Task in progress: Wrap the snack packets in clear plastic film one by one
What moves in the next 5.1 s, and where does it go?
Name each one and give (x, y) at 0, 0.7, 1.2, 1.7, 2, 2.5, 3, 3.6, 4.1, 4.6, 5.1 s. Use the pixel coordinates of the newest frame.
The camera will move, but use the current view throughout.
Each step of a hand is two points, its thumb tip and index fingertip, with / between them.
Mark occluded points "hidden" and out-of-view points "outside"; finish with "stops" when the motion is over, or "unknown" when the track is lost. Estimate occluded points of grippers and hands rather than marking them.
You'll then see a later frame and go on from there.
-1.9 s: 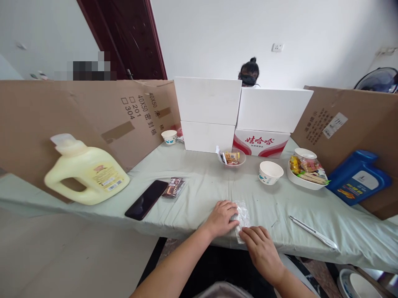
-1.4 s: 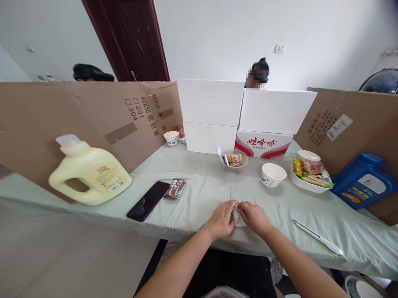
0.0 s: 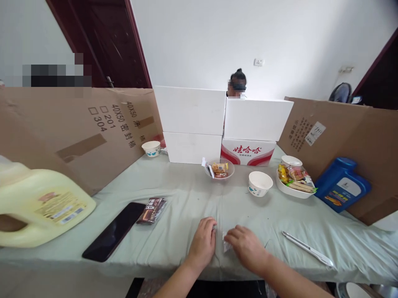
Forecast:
clear plastic film: (154, 210) (154, 210) (154, 210) (193, 214) (234, 233) (225, 237) (230, 238) (224, 241) (229, 249) (234, 252) (226, 243)
brown cocoa snack packet: (151, 210) (151, 210) (151, 210) (193, 213) (234, 237) (224, 240) (230, 240) (226, 239) (227, 243) (232, 241) (228, 246)
white tongs: (308, 249) (308, 249) (301, 245) (295, 241) (296, 243) (291, 239) (286, 236) stops
left hand: (211, 230)/(218, 225) (215, 233)/(220, 232) (185, 222)/(188, 215) (189, 220)/(191, 211) (228, 248)/(235, 237) (219, 246)/(220, 234) (221, 242)/(223, 232) (176, 242)/(174, 238) (214, 250)/(216, 236) (228, 246)/(230, 236) (227, 269)/(224, 245)
right hand: (233, 240)/(225, 239) (249, 184)/(251, 184) unknown

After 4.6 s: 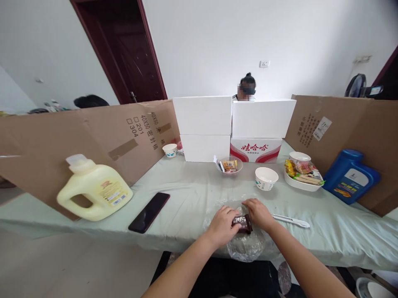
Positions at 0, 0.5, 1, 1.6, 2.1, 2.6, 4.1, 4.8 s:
clear plastic film: (243, 232) (236, 226) (230, 222) (230, 223) (227, 230) (233, 231) (233, 226) (239, 227)
brown cocoa snack packet: (241, 223) (238, 227) (234, 158) (230, 163) (228, 167) stops
left hand: (238, 225)/(239, 218) (237, 244)/(235, 226) (235, 162)/(233, 160) (236, 168)/(236, 166) (215, 198)/(216, 194) (212, 224)/(215, 224) (203, 217)/(205, 218) (232, 229)/(235, 213)
right hand: (249, 208)/(241, 206) (248, 209)/(242, 208) (248, 209)/(242, 208) (248, 209)/(243, 209) (246, 210)/(242, 202) (251, 208)/(248, 202) (264, 218)/(264, 220) (267, 217)/(267, 220)

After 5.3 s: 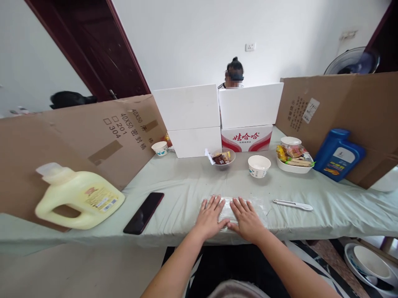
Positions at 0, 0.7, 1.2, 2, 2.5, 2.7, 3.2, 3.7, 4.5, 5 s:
clear plastic film: (230, 212) (236, 216) (235, 210) (234, 209) (236, 209) (235, 209) (240, 217) (233, 215) (224, 209) (228, 210)
left hand: (226, 219)/(225, 200) (205, 230)/(210, 227) (206, 205)/(206, 206) (205, 203)/(206, 202) (242, 224)/(238, 204) (239, 224)/(236, 202) (215, 214)/(216, 206) (245, 260)/(248, 233) (219, 201)/(212, 189) (217, 202)/(219, 197)
right hand: (227, 222)/(230, 202) (267, 234)/(261, 230) (265, 212)/(262, 213) (261, 201)/(263, 205) (261, 199)/(263, 198) (233, 224)/(233, 203) (274, 234)/(264, 223) (253, 219)/(249, 219) (223, 198)/(221, 192) (233, 209)/(230, 201)

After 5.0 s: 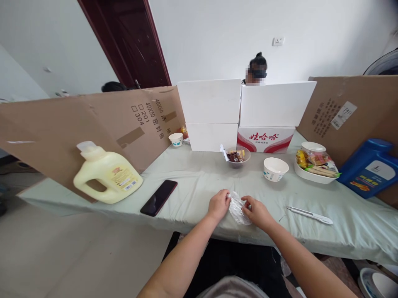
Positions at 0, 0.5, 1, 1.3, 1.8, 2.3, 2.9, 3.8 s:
clear plastic film: (238, 209) (237, 210) (239, 220) (236, 211) (234, 208) (232, 206) (231, 203) hidden
left hand: (228, 199)/(230, 195) (229, 199)/(234, 199) (233, 204)/(241, 204) (235, 204)/(241, 204) (228, 201)/(236, 192) (230, 205)/(235, 194) (223, 203)/(229, 195) (230, 199)/(231, 201)
right hand: (244, 209)/(241, 201) (237, 244)/(233, 221) (246, 236)/(236, 234) (241, 217)/(234, 217) (232, 200)/(230, 198) (232, 199)/(233, 197) (237, 212)/(228, 206) (265, 171)/(267, 170)

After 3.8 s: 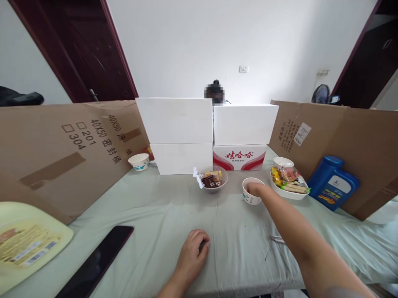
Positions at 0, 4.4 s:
left hand: (207, 243)/(209, 245) (152, 207)/(148, 202)
right hand: (245, 194)/(247, 191) (205, 260)/(205, 267)

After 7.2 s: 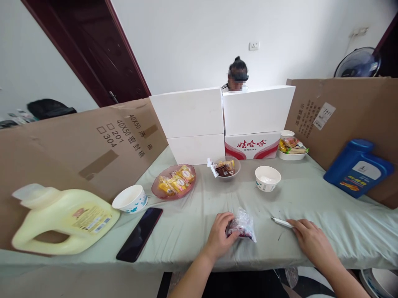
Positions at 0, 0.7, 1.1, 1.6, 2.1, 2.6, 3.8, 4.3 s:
red and white snack packet: (243, 227) (260, 229) (257, 226) (241, 225) stops
clear plastic film: (244, 223) (259, 228) (265, 224) (242, 217) (243, 222) (239, 239) (242, 224) (245, 243)
white tongs: (291, 225) (308, 239) (308, 239) (308, 239) (308, 239) (308, 239) hidden hidden
left hand: (239, 231)/(236, 218) (217, 219)/(216, 218) (238, 232)/(243, 227) (226, 219)/(229, 212) (226, 220)/(233, 208) (233, 296)/(242, 289) (228, 230)/(230, 219) (223, 230)/(225, 217)
right hand: (293, 227)/(288, 224) (291, 224)/(293, 218) (255, 241)/(250, 241) (253, 235)/(251, 226) (260, 222)/(257, 213) (262, 243)/(258, 245) (241, 188)/(240, 178) (275, 249)/(261, 229)

